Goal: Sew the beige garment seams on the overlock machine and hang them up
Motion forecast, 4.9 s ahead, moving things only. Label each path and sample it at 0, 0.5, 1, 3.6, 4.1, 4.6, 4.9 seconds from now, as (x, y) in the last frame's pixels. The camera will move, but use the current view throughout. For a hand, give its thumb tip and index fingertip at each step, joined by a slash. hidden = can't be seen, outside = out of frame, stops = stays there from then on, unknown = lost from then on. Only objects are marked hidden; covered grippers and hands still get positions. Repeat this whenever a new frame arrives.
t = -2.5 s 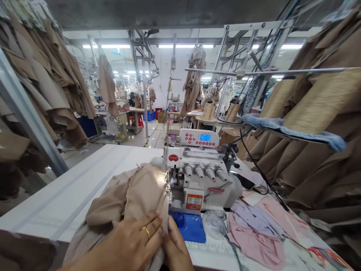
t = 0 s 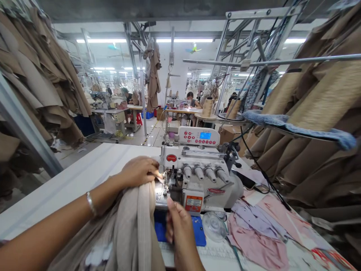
beige garment: (130, 222) (97, 215) (75, 217) outside outside (120, 261) (132, 246)
left hand: (155, 173)/(160, 178) (80, 157)/(85, 156) (89, 239)/(101, 228) outside/(115, 258) (121, 238)/(128, 241) (147, 198)/(154, 198) (158, 193)/(158, 192)

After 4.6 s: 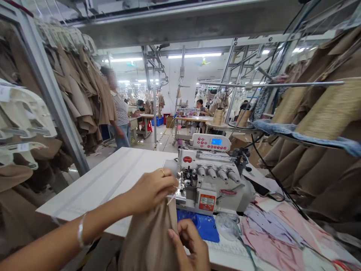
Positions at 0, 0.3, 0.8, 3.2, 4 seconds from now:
beige garment: (151, 237) (157, 232) (175, 245) (158, 208) (166, 215)
left hand: (171, 190)/(176, 191) (176, 190)/(176, 190) (175, 210)/(184, 196) (160, 165)/(159, 170) (184, 192)/(183, 197)
right hand: (173, 230)/(175, 239) (170, 228)/(173, 236) (177, 237)/(177, 259) (175, 224)/(175, 243) (179, 238)/(184, 259)

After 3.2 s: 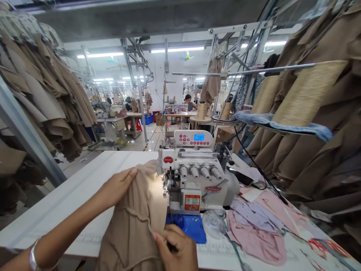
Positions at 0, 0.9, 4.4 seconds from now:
beige garment: (137, 218) (145, 225) (151, 224)
left hand: (138, 169)/(140, 174) (165, 195)/(165, 201) (160, 200)/(165, 195)
right hand: (156, 233)/(157, 254) (160, 248)/(167, 270) (165, 230)/(164, 249)

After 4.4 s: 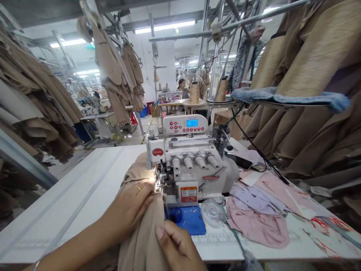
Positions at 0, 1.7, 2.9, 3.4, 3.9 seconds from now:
beige garment: (141, 226) (140, 213) (103, 233) (101, 234) (90, 227)
left hand: (150, 199)/(156, 191) (139, 213)/(129, 184) outside outside (146, 210)/(154, 201)

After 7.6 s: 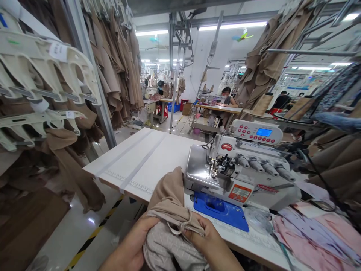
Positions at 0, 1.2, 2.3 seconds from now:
beige garment: (169, 226) (178, 229) (181, 225)
left hand: (169, 222)/(174, 208) (171, 216)/(181, 214) (183, 245)/(178, 212)
right hand: (179, 230)/(173, 213) (186, 213)/(192, 208) (193, 233)/(195, 209)

